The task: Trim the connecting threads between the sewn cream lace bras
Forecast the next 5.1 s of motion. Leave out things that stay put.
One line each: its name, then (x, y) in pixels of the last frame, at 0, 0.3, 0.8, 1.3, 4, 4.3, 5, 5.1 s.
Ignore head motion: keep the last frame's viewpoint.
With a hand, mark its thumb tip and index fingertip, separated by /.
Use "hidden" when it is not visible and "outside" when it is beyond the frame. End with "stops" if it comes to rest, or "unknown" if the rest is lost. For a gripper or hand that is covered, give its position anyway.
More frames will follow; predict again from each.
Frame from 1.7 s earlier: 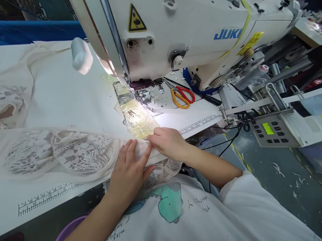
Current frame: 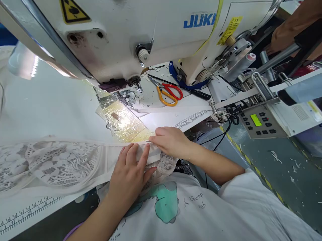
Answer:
cream lace bra: (53, 165) (54, 163) (63, 162) (67, 160) hidden (67, 162) (32, 174) (32, 173)
left hand: (155, 165)/(147, 146) (155, 164)/(148, 148) (156, 162)/(152, 145) (160, 162)/(156, 144) unknown
right hand: (154, 142)/(152, 142) (147, 143)/(147, 144) (164, 138)/(163, 140) (160, 141)/(158, 142) unknown

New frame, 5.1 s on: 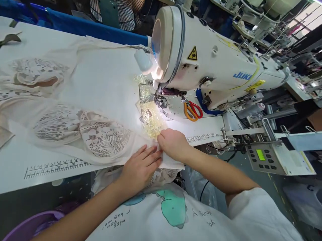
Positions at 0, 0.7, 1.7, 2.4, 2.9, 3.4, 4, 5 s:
cream lace bra: (85, 131) (128, 118) (125, 108) (136, 132) (139, 133) (142, 133) (145, 134) (148, 130)
left hand: (156, 166)/(163, 162) (154, 153)/(158, 145) (154, 129)/(159, 122) (150, 117)/(154, 115) (154, 116)/(155, 107) (157, 116)/(155, 109) (157, 115)/(156, 109) (153, 114)/(154, 109)
right hand: (163, 138)/(163, 141) (160, 144)/(163, 144) (111, 160)/(110, 141) (148, 141)/(145, 129) (155, 136)/(154, 125) (157, 136)/(156, 124) (158, 138)/(158, 126) (159, 136)/(158, 125)

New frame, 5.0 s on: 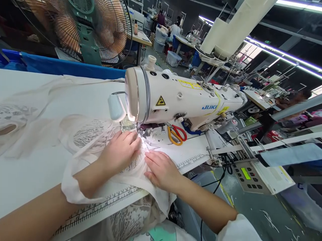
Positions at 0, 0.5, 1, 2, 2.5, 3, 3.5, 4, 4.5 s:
cream lace bra: (132, 169) (130, 150) (129, 143) (129, 140) (125, 133) (126, 131) (126, 136) (125, 131) (115, 126)
left hand: (137, 149)/(139, 142) (126, 166)/(125, 142) (124, 160)/(120, 136) (123, 135)/(119, 121) (141, 165)/(139, 145) (141, 162)/(143, 148) (138, 168)/(145, 159) (131, 154)/(140, 151) (127, 145)/(139, 144)
right hand: (144, 174)/(143, 160) (143, 172)/(145, 164) (140, 165)/(145, 160) (138, 158)/(143, 156) (150, 169)/(151, 165) (154, 169)/(154, 166) (155, 173)/(153, 166) (147, 165)/(149, 159) (141, 158)/(142, 148)

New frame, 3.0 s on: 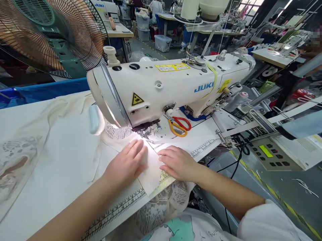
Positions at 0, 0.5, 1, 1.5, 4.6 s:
cream lace bra: (123, 137) (125, 142) (123, 137) (113, 135) (127, 195)
red and orange handled scissors: (177, 125) (177, 125) (177, 125) (177, 125) (173, 211)
left hand: (146, 164)/(146, 149) (145, 170)/(150, 159) (136, 158)/(144, 152) (129, 150)/(142, 145) outside
right hand: (160, 168)/(161, 164) (162, 171)/(159, 165) (154, 165)/(155, 158) (146, 160)/(146, 149) (162, 240)/(171, 215)

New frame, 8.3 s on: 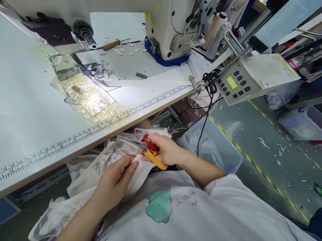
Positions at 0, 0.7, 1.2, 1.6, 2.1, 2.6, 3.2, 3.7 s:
cream lace bra: (98, 184) (121, 182) (123, 181) (124, 181) (124, 182) (125, 181) (128, 184) (127, 184)
red and orange handled scissors: (147, 150) (154, 157) (155, 158) (155, 160) (154, 159) (155, 159) (147, 152) (142, 153)
left hand: (137, 163)/(136, 172) (125, 159)/(121, 172) (127, 159)/(121, 173) (127, 158)/(117, 176) (127, 157)/(117, 175) (128, 157)/(118, 175) (132, 165)/(132, 167) (129, 167)/(133, 167)
right hand: (139, 165)/(145, 150) (153, 175)/(163, 156) (151, 180)/(161, 159) (151, 180)/(162, 165) (150, 182)/(162, 165) (150, 179)/(162, 164) (133, 170)/(143, 152) (133, 165)/(138, 154)

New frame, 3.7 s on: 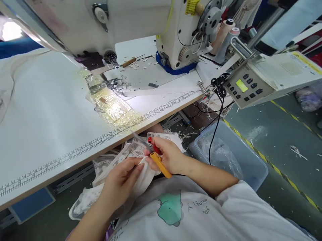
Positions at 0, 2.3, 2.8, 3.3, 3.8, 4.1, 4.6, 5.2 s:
cream lace bra: (141, 179) (116, 202) (118, 203) (112, 209) (98, 239) (107, 223) (114, 213) (113, 210)
red and orange handled scissors: (153, 153) (151, 185) (156, 189) (158, 183) (129, 186) (137, 175) (134, 173) (124, 156)
left hand: (142, 165)/(146, 166) (83, 223)/(79, 237) (96, 200)/(92, 203) (82, 208)/(91, 206) (94, 207)/(114, 204) (82, 207)/(96, 194) (106, 186)/(114, 202) (118, 175)/(121, 188)
right hand: (146, 163)/(150, 153) (154, 184)/(147, 188) (158, 190)/(154, 193) (150, 193)/(153, 188) (111, 211)/(124, 191) (114, 196)/(129, 182) (111, 195)/(131, 177) (99, 185)/(124, 162)

